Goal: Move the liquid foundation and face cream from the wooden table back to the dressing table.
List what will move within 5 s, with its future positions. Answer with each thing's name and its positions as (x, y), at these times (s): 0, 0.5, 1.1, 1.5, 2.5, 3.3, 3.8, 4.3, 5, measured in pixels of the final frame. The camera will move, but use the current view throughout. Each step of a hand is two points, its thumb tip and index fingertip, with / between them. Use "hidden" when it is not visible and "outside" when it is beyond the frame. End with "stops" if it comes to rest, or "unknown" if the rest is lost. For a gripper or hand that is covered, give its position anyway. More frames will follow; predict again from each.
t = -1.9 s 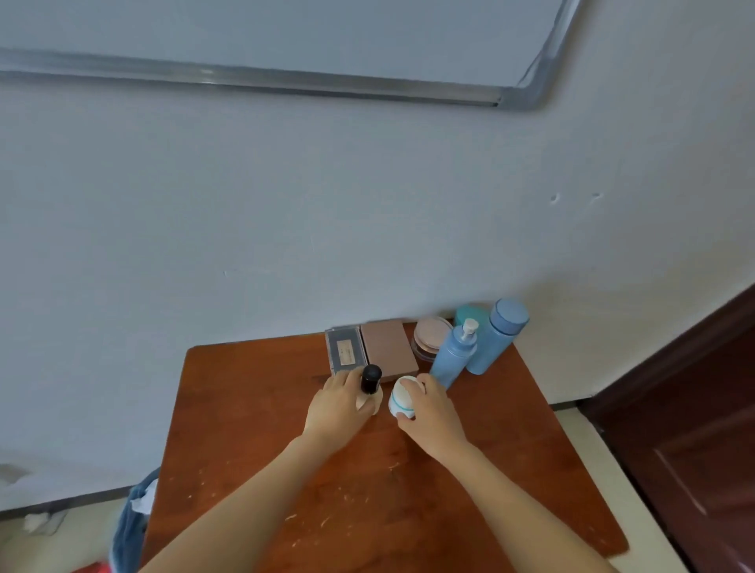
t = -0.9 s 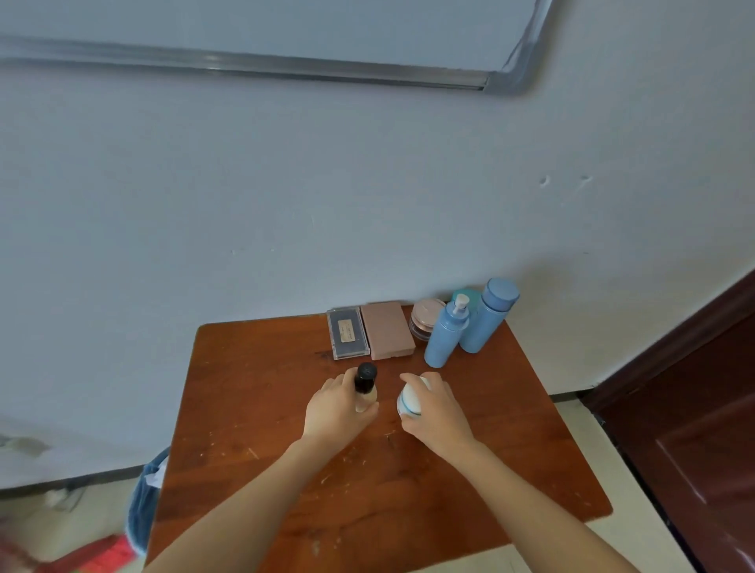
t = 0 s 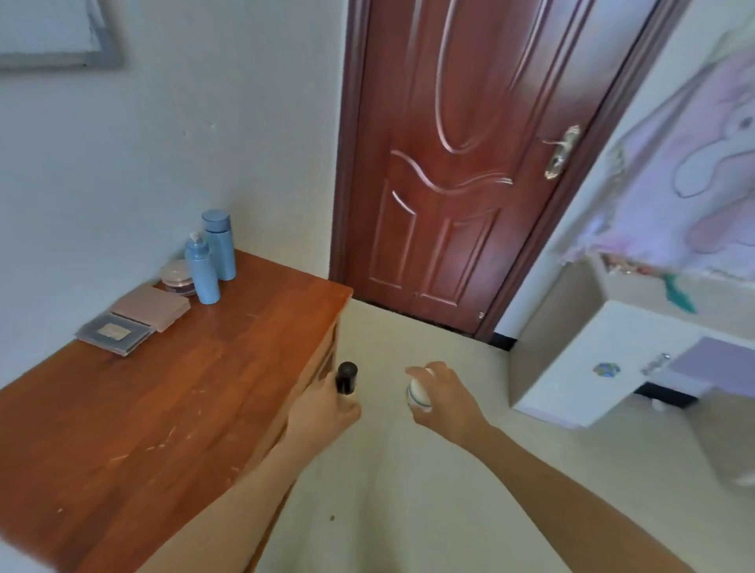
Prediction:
liquid foundation bottle with black cap: (347, 386) (648, 505) outside outside outside (729, 282) (705, 274) (695, 267) (700, 266)
small white face cream jar: (420, 395) (727, 567) outside outside outside outside outside (743, 298) (703, 287)
left hand: (351, 392)/(342, 392) (640, 512)/(633, 505) outside outside outside (731, 290)/(727, 288) (713, 279)/(697, 275) (703, 273)/(686, 270) (685, 275)/(669, 268)
right hand: (410, 402)/(404, 366) outside/(710, 519) outside outside outside outside/(752, 299) outside/(748, 289) (740, 299)/(731, 287) (702, 289)/(692, 276)

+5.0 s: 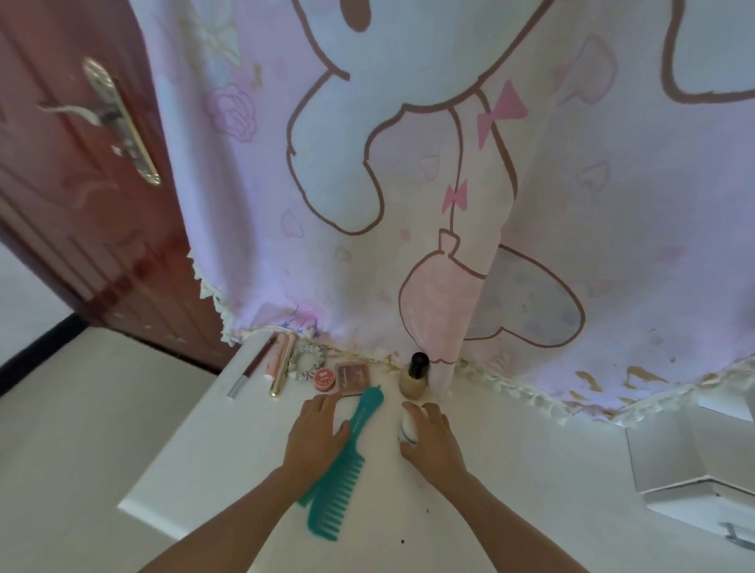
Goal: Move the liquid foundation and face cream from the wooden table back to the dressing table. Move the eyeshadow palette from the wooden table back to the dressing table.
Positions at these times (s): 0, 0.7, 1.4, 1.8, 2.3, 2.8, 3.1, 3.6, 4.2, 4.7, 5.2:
small white face cream jar: (410, 426) (395, 414) (395, 414) hidden hidden hidden hidden hidden hidden hidden hidden
left hand: (350, 411)/(341, 383) (274, 479)/(260, 450) outside unknown
right hand: (400, 435)/(402, 394) (376, 502)/(372, 447) outside outside unknown

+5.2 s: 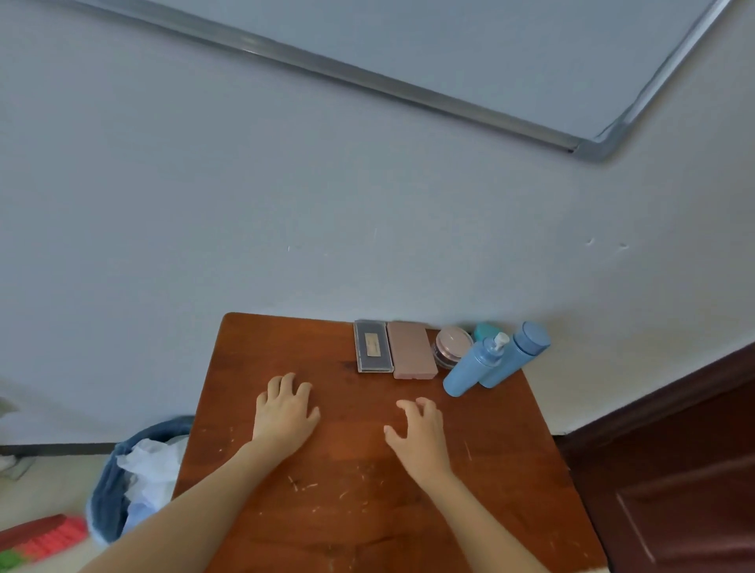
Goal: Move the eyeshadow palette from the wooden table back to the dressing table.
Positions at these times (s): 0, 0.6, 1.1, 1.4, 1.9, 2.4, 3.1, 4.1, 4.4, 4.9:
dark gray eyeshadow palette with clear lid: (373, 346) (373, 346) (343, 349) (341, 343) (318, 392) (317, 400) outside hidden hidden hidden
pink rectangular eyeshadow palette: (412, 350) (410, 343) (396, 369) (405, 384) (404, 381) (403, 403) outside hidden hidden hidden
left hand: (319, 400)/(311, 378) (321, 386)/(307, 371) (350, 365)/(322, 342) (369, 356)/(338, 319) (333, 410)/(312, 366) (332, 422)/(312, 383) outside unknown
right hand: (386, 421)/(396, 395) (393, 363)/(421, 348) (380, 392)/(407, 365) (391, 408)/(419, 380) (388, 396)/(414, 372) (389, 428)/(413, 396) outside unknown

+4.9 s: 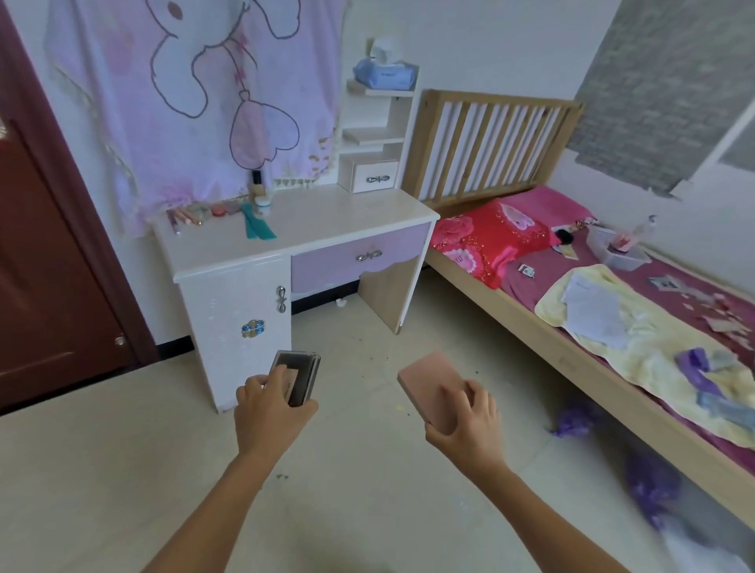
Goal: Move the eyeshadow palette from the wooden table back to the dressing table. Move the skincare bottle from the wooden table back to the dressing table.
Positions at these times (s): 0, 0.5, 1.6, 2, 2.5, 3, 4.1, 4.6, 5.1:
dark gray eyeshadow palette with clear lid: (293, 378) (337, 272) (301, 219) (293, 198) (280, 197) (281, 200) (281, 200) (281, 200) hidden
pink rectangular eyeshadow palette: (433, 389) (418, 269) (350, 220) (336, 197) (328, 192) (302, 193) (299, 194) (299, 194) hidden
left hand: (309, 397)/(287, 369) (348, 286)/(328, 267) (313, 223)/(293, 217) (304, 200)/(286, 198) (292, 199)/(276, 199) (295, 212)/(281, 210) (272, 227)/(257, 227) (261, 241)/(245, 242) (302, 315)/(277, 326)
right hand: (427, 428)/(443, 389) (418, 291)/(424, 266) (350, 229)/(353, 221) (337, 200)/(339, 203) (330, 198)/(330, 196) (301, 204)/(306, 197) (292, 216)/(285, 215) (275, 218)/(261, 216) (298, 284)/(273, 282)

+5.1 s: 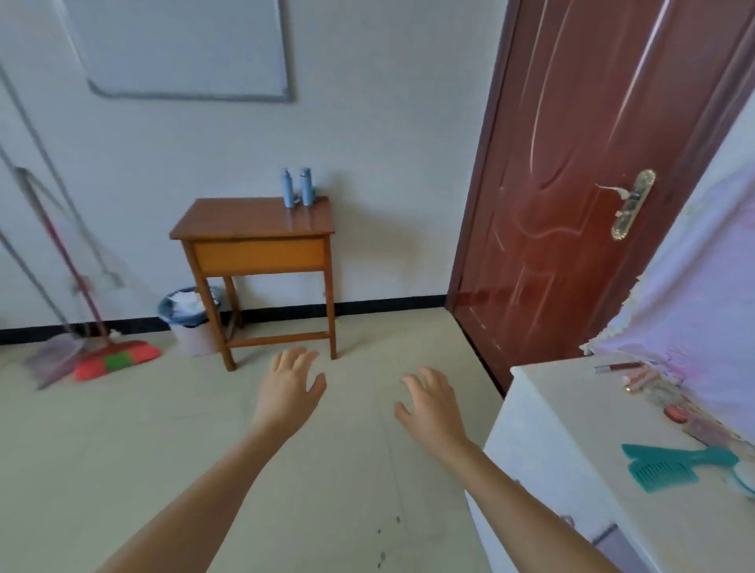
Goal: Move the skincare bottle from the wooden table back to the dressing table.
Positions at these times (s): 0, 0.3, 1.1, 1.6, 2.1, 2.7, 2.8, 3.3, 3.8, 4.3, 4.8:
left hand: (322, 369)/(315, 346) (123, 345)/(115, 324) (70, 148)/(58, 128) (109, 183)/(100, 172) (180, 176)/(178, 169) (266, 161)/(269, 166) (274, 167)/(273, 171) (285, 171)/(286, 176) (289, 177)/(290, 169) stops
right hand: (396, 399)/(402, 374) (244, 335)/(249, 309) (170, 151)/(162, 123) (173, 176)/(170, 155) (221, 184)/(223, 169) (302, 174)/(307, 164) (301, 176)/(305, 166) (299, 172)/(300, 163) (298, 179)/(297, 172) stops

